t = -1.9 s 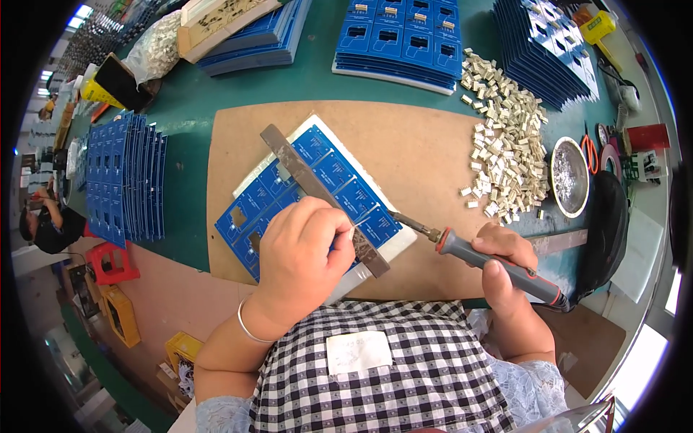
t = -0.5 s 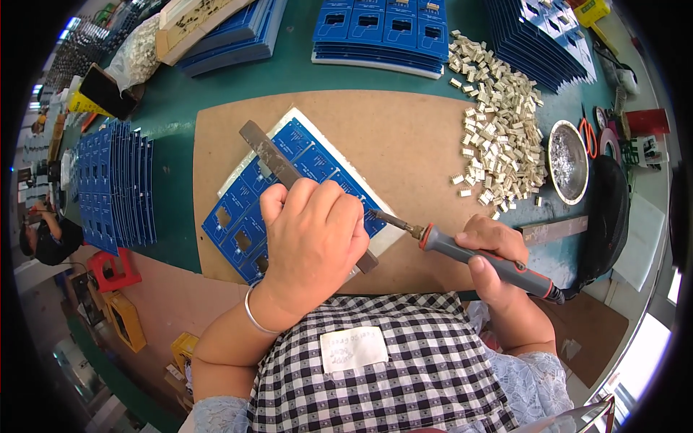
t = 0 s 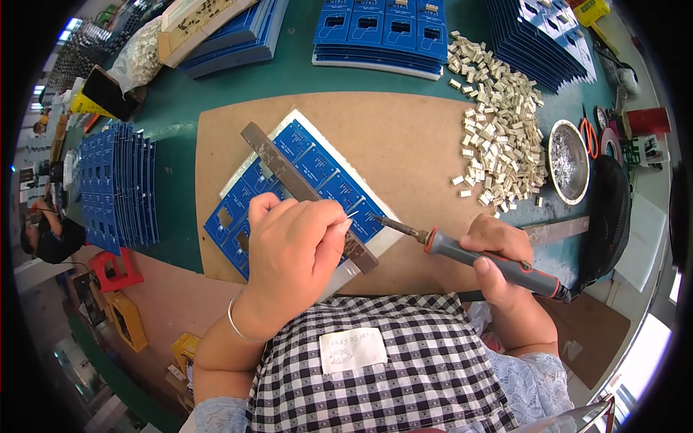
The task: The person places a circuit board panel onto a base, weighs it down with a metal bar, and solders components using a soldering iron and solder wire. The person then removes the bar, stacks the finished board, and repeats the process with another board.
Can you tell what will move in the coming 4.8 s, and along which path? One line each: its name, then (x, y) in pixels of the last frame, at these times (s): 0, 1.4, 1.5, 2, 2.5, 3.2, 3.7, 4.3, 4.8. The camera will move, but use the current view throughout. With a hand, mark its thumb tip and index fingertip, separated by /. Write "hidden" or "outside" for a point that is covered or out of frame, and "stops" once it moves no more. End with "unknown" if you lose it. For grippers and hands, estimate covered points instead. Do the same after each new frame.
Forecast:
grey and red soldering iron: (468, 254) (468, 263) (470, 263) (479, 269) (558, 177) (567, 216) stops
dark metal bar: (305, 193) (305, 193) (305, 193) (305, 193) (305, 193) (305, 193) (334, 186) (404, 157) (404, 171)
blue circuit board panel: (286, 195) (286, 195) (286, 195) (286, 195) (286, 195) (286, 195) (265, 243) (79, 209) (104, 201)
thin solder wire: (352, 214) (345, 218) (314, 214) hidden hidden hidden hidden hidden hidden
left hand: (342, 222)/(337, 223) (330, 225)/(331, 224) (300, 221)/(298, 218) (196, 232)/(193, 232) (182, 269)/(198, 286) (221, 259)/(248, 254) (265, 263)/(271, 251) (75, 253)/(65, 245) (108, 243)/(96, 227)
right hand: (470, 263)/(465, 241) (468, 268)/(461, 251) (469, 270)/(462, 252) (482, 273)/(476, 252) (576, 188)/(559, 149) (527, 185)/(513, 158) (346, 143)/(322, 99) (403, 144)/(395, 102) (281, 117)/(270, 83)

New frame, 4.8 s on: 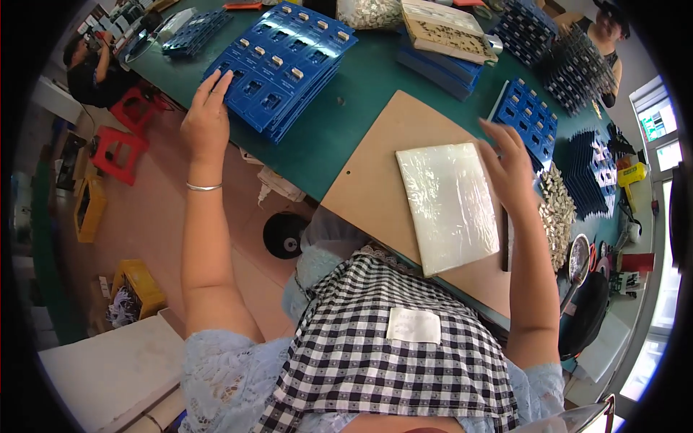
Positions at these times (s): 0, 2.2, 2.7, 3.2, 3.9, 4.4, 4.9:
blue circuit board panel: (281, 61) (283, 44) stops
blue circuit board panel: (530, 119) (530, 119) (530, 119) (530, 119) (530, 119) (522, 138) (531, 133)
white and tan base board: (448, 207) (431, 217) (567, 106) (537, 107) (521, 113) (522, 111) (535, 103)
thin solder wire: hidden hidden hidden (437, 150) (393, 135) (450, 137) (464, 136)
right hand: (479, 144)/(482, 122) (431, 287)/(432, 254) (594, 172)/(602, 167) (568, 135)/(563, 136) (553, 135)/(549, 139) (550, 133)/(548, 140) (562, 129)/(559, 131)

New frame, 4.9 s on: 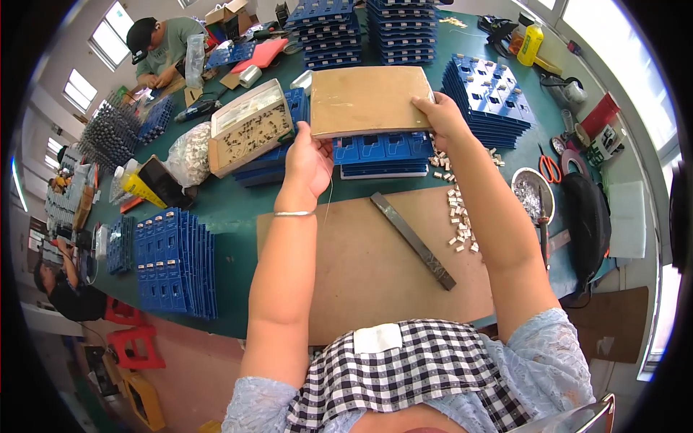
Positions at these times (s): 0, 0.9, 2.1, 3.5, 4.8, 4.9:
dark metal bar: (414, 240) (414, 240) (414, 240) (369, 258) (354, 280) (354, 280)
blue circuit board panel: (379, 143) (307, 344) (347, 311) (338, 294) (343, 298) (343, 298)
white and tan base board: (371, 100) (281, 275) (391, 311) (384, 326) stops
left hand: (305, 120)/(328, 121) (257, 312)/(264, 280) (380, 306)/(387, 279) (376, 300)/(381, 279) (302, 325)/(302, 318) (304, 344)/(310, 338)
right hand: (412, 98)/(415, 98) (319, 256)/(334, 228) (407, 332)/(392, 307) (381, 273)/(378, 251) (554, 242)/(551, 239) (554, 252)/(559, 245)

